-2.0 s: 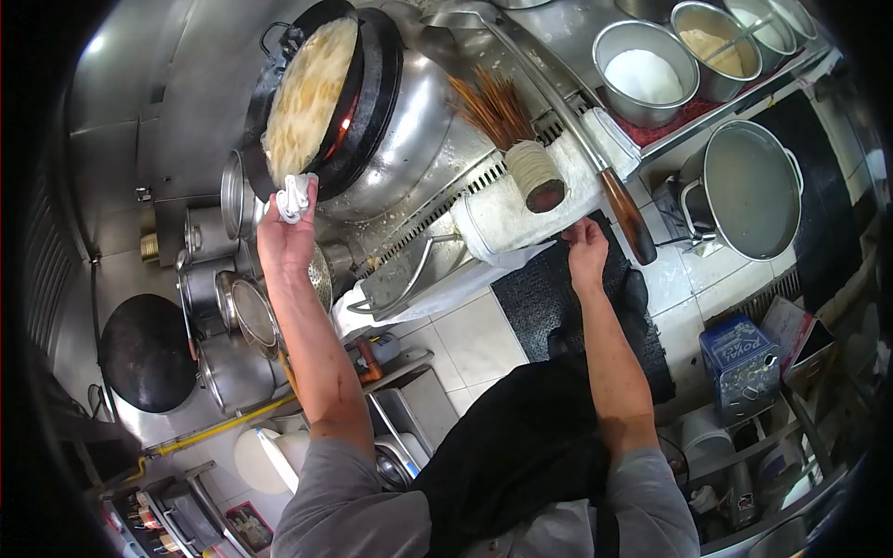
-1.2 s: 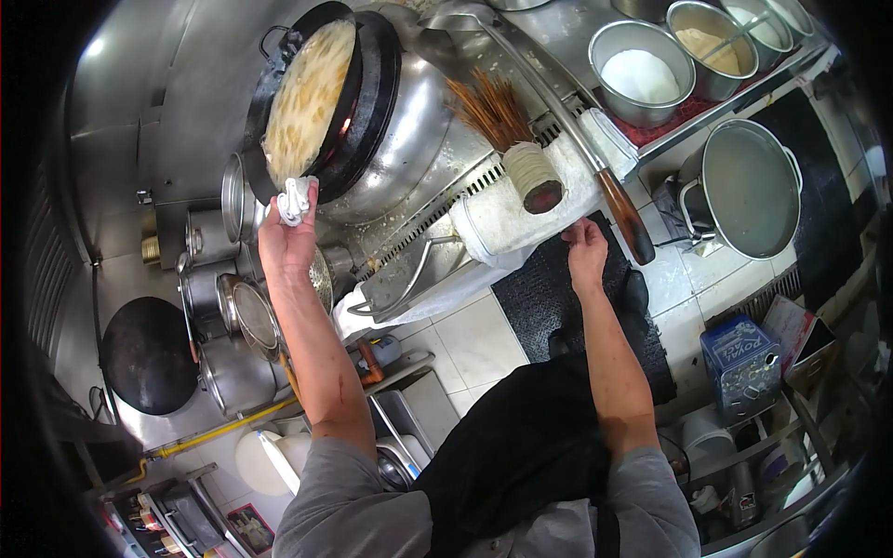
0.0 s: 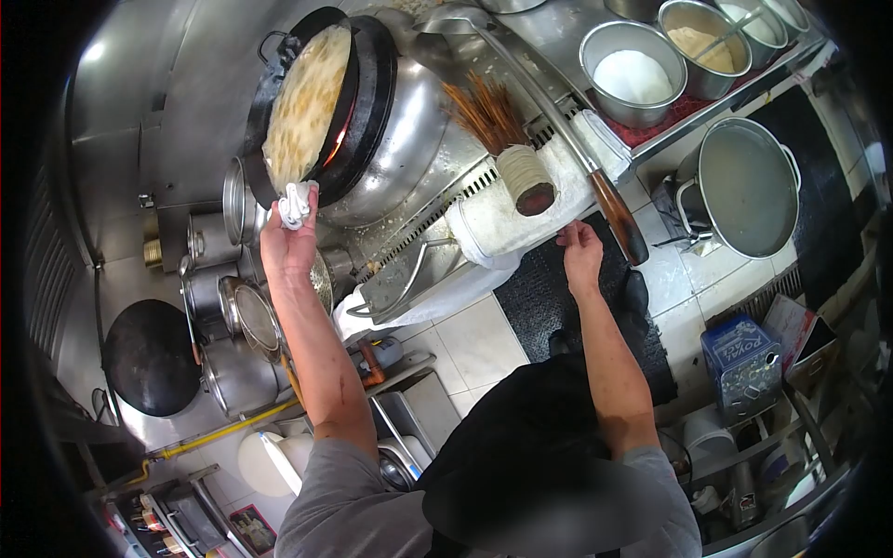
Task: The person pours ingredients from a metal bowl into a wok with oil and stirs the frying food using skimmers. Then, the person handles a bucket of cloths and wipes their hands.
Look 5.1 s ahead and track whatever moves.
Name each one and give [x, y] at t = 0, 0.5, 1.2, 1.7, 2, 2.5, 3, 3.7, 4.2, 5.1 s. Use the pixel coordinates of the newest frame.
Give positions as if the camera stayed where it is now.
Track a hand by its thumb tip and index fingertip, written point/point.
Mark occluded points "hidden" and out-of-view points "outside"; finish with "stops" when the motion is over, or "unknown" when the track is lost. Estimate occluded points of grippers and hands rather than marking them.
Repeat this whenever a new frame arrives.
plain white cloth: [294, 205] [296, 204] [275, 316] [278, 464] [287, 454] [270, 397] [289, 366] [720, 74] hidden [488, 477]
left hand: [275, 204]/[291, 189] [276, 203]/[291, 189] [260, 310]/[270, 295] [271, 471]/[276, 454] [274, 463]/[283, 443] [264, 405]/[270, 392] [277, 375]/[287, 347] [743, 92]/[673, 43] unknown
right hand: [571, 221]/[564, 227] [570, 222]/[564, 226] [628, 362]/[631, 341] [396, 377]/[404, 353] [385, 428]/[391, 409] [458, 430]/[472, 407] [633, 371]/[644, 348] unknown

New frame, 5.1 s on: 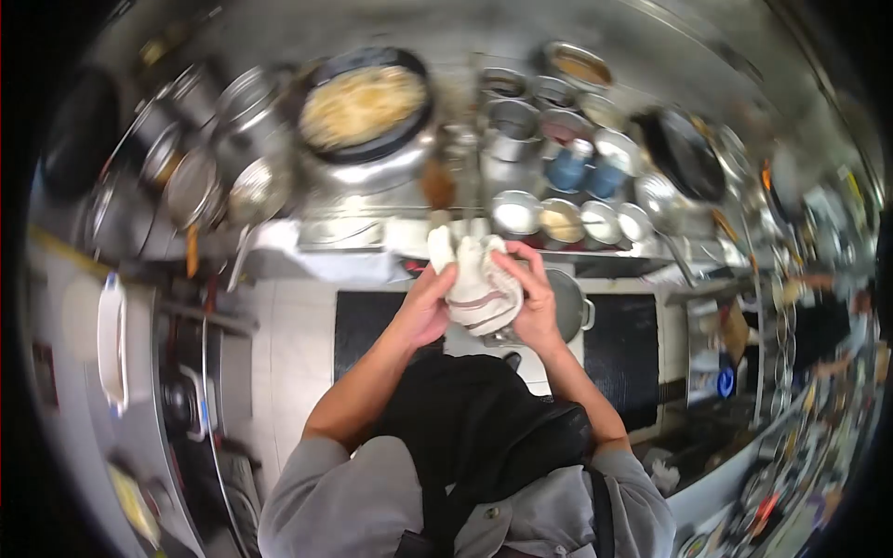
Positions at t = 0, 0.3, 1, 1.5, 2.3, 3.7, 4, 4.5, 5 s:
plain white cloth: [441, 251] [246, 293] [181, 251] [185, 227] [308, 267] [764, 330] [771, 298] [756, 253] [762, 268]
white cloth with dark stripes: [483, 289] [293, 313] [200, 231] [250, 177] [448, 336] [772, 338] [779, 304] [762, 258] [767, 266]
left hand: [449, 265]/[469, 249] [265, 305]/[259, 274] [194, 245]/[186, 245] [178, 226]/[184, 217] [291, 264]/[327, 253] [770, 326]/[763, 339] [777, 296]/[769, 298] [763, 253]/[750, 255] [770, 266]/[755, 264]
right hand: [495, 290]/[493, 256] [312, 268]/[292, 277] [199, 211]/[196, 219] [256, 161]/[255, 158] [484, 363]/[465, 313] [777, 341]/[777, 335] [791, 304]/[783, 293] [755, 265]/[757, 252] [751, 266]/[753, 251]

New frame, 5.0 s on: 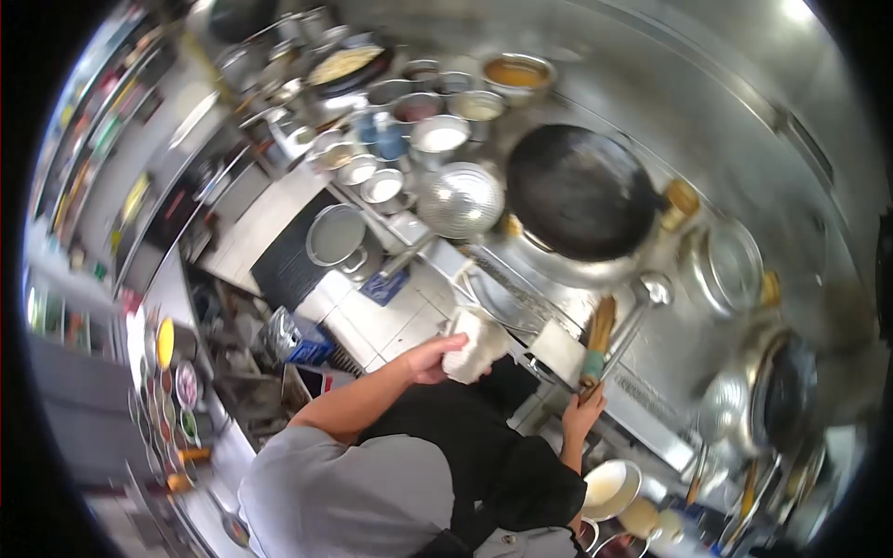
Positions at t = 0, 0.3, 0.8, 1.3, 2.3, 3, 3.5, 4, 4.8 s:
plain white cloth: [467, 339] [409, 333] [254, 294] [200, 251] [206, 136] [223, 94] [249, 89] [254, 87] [252, 82]
white cloth with dark stripes: [479, 346] [422, 337] [273, 294] [248, 188] [210, 127] [240, 85] [276, 73] stops
steel ladle with wooden handle: [624, 342] [621, 318] stops
left hand: [462, 335]/[485, 338] [406, 335]/[434, 321] [245, 297]/[270, 283] [188, 256]/[200, 242] [204, 135]/[215, 133] [220, 93]/[225, 93] [247, 85]/[252, 87] [254, 83]/[260, 83] [253, 79]/[257, 77]
right hand: [577, 398]/[602, 383] [573, 377]/[590, 359] [272, 284]/[276, 280] [244, 177]/[250, 178] [206, 116]/[210, 118] [243, 78]/[244, 80] [277, 67]/[280, 71] stops

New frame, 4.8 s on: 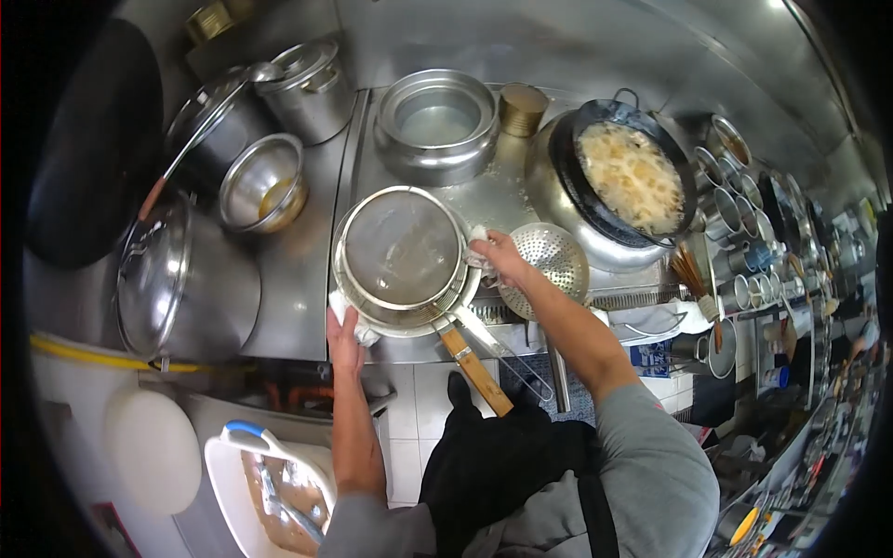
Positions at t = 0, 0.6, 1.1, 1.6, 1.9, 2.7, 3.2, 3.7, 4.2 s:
plain white cloth: [352, 317] [382, 293] [607, 317] [744, 355] [778, 355] [817, 330] [825, 280] [815, 250] [805, 245]
white cloth with dark stripes: [481, 251] [548, 238] [714, 328] [772, 408] [790, 417] [826, 375] [835, 314] [828, 272] [817, 264]
metal pot with stacked mesh strainers: [403, 252] [455, 224] [664, 283] [764, 359] [789, 374] [824, 343] [829, 288] [818, 252] [807, 247]
left hand: [352, 308]/[346, 294] [385, 281]/[378, 261] [620, 311]/[615, 286] [753, 353]/[752, 340] [785, 355]/[785, 346] [820, 330]/[819, 324] [828, 280]/[826, 276] [818, 249]/[815, 244] [808, 244]/[803, 239]
right hand: [472, 244]/[472, 241] [544, 229]/[539, 228] [716, 320]/[711, 320] [780, 399]/[774, 396] [795, 410]/[791, 410] [830, 369]/[827, 368] [837, 309]/[835, 309] [830, 267]/[827, 267] [818, 259]/[816, 258]

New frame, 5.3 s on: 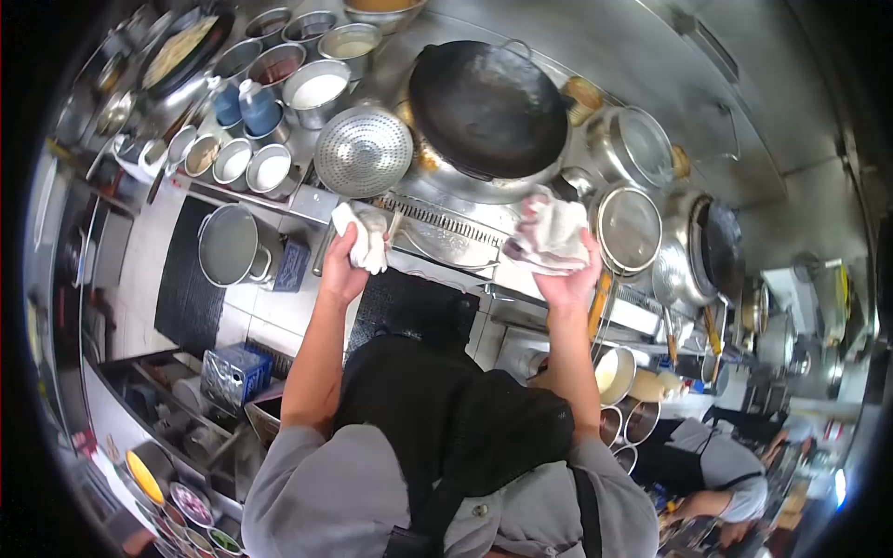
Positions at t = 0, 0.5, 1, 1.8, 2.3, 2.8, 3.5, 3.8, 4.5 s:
plain white cloth: [361, 236] [367, 241] [376, 233] [193, 307] [146, 281] [106, 234] [114, 145] stops
white cloth with dark stripes: [548, 233] [542, 259] [539, 284] [375, 214] [367, 217] [380, 218] [366, 221] [389, 218] [390, 210]
left hand: [349, 224]/[367, 219] [341, 223]/[373, 221] [380, 224]/[377, 218] [192, 303]/[184, 292] [137, 282]/[132, 272] [98, 232]/[97, 232] [112, 144]/[111, 145] [115, 141]/[112, 142] [158, 282]/[150, 288]
right hand: [591, 230]/[550, 199] [580, 265]/[546, 229] [561, 274]/[535, 260] [365, 212]/[374, 209] [363, 215]/[382, 207] [380, 219]/[397, 215] [358, 201]/[372, 202] [389, 220]/[403, 217] [394, 213]/[403, 213]

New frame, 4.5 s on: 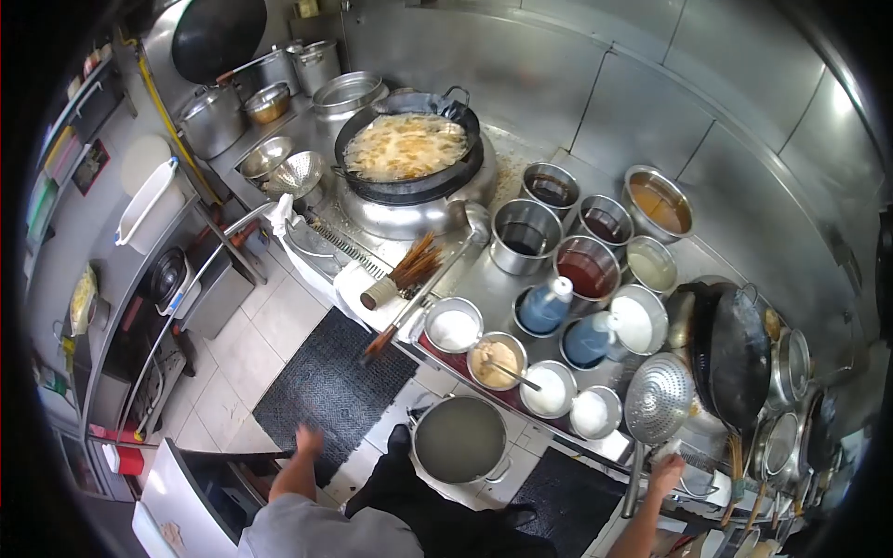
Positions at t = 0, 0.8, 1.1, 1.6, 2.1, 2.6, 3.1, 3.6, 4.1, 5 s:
left hand: [322, 429]/[301, 424] [310, 387]/[320, 402] [313, 192]/[319, 204] [339, 168]/[344, 179] [341, 168]/[345, 179] [319, 190]/[325, 197] [350, 331]/[358, 338] [375, 320]/[381, 322] [404, 306]/[405, 308] [372, 330]/[378, 333]
right hand: [670, 457]/[674, 455] [674, 463]/[676, 464] [651, 500]/[650, 509] [594, 530]/[602, 533] [573, 529]/[579, 528] [572, 553]/[575, 551] [528, 544]/[528, 542] [517, 547]/[516, 546] [527, 544]/[526, 544] [518, 539]/[515, 539]

